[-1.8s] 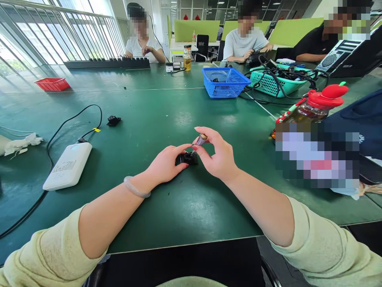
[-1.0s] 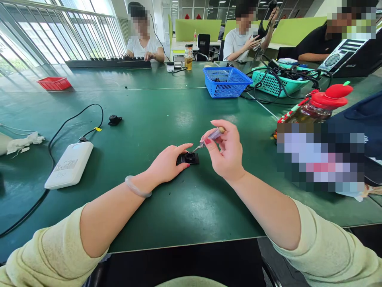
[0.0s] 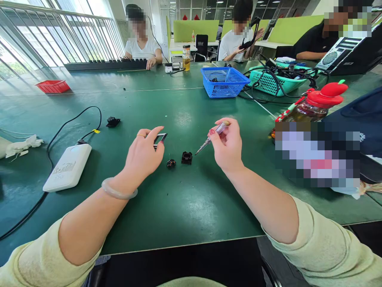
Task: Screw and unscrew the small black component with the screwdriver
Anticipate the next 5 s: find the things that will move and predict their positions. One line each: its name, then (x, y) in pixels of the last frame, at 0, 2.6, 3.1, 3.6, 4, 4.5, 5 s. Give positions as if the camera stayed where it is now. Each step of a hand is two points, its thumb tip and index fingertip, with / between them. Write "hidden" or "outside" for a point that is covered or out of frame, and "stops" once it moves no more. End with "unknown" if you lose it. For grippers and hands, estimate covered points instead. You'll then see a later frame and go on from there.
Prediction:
small screwdriver with gold cap: (213, 136) (204, 140) stops
small square black component: (187, 158) (111, 139) stops
flat black rectangular plate: (159, 140) (103, 155) stops
small round black part: (171, 163) (105, 139) (97, 134) hidden hidden hidden hidden
left hand: (160, 143)/(162, 129) (107, 141)/(105, 136) (100, 135)/(100, 132) (104, 132)/(108, 132) (104, 130)/(109, 130) stops
right hand: (210, 129)/(217, 125) (202, 136)/(206, 129) stops

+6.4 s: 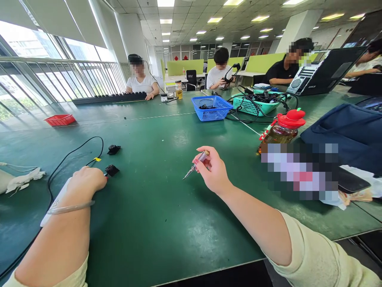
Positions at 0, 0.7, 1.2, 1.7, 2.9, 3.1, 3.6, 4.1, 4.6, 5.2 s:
small screwdriver with gold cap: (198, 163) (197, 164) (197, 164) (196, 165) (203, 166) (200, 167) (189, 165) (194, 168) (198, 171) (198, 166)
small square black component: (112, 170) (115, 163) (116, 165) (116, 169) (182, 181) stops
left hand: (107, 176)/(98, 176) (116, 165)/(113, 158) (117, 167)/(116, 162) (117, 169)/(116, 162) (187, 188)/(187, 169) (185, 188)/(188, 171) (186, 186)/(188, 183) (186, 187)/(191, 178) stops
right hand: (195, 161)/(197, 153) (194, 162)/(196, 153) (194, 163)/(196, 154) (193, 164)/(195, 155) (202, 164)/(201, 157) (200, 166)/(198, 159) (183, 167)/(180, 158) (191, 172)/(190, 160) (194, 176)/(192, 161) (197, 168)/(198, 153)

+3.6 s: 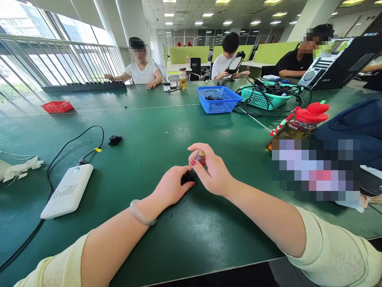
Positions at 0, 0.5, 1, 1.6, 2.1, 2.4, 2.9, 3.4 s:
small screwdriver with gold cap: (199, 159) (205, 163) (211, 167) (210, 161) (211, 157) (212, 158) (210, 162) (209, 163)
left hand: (192, 181)/(193, 178) (192, 182)/(198, 172) (192, 182)/(197, 172) (193, 182)/(198, 173) (194, 182)/(197, 171) (193, 182)/(196, 170) (193, 182)/(197, 171) (195, 180)/(199, 174)
right hand: (192, 161)/(189, 152) (202, 167)/(202, 155) (205, 172)/(206, 156) (208, 164)/(212, 147) (205, 159)/(215, 146) (206, 159)/(215, 146) (206, 163)/(211, 148) (205, 166)/(204, 150)

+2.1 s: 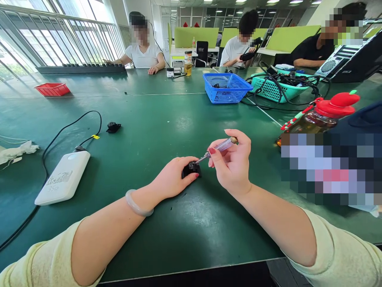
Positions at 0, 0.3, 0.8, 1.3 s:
right hand: (211, 151)/(224, 136) (212, 150)/(224, 136) (212, 155)/(219, 138) (210, 159)/(212, 139)

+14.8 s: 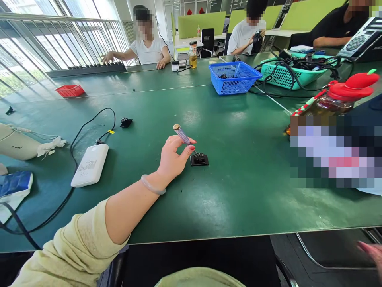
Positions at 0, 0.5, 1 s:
small screwdriver with gold cap: (184, 138) (191, 146) (200, 145)
left hand: (194, 144)/(193, 144) (201, 154)/(199, 151) (201, 156)/(200, 151)

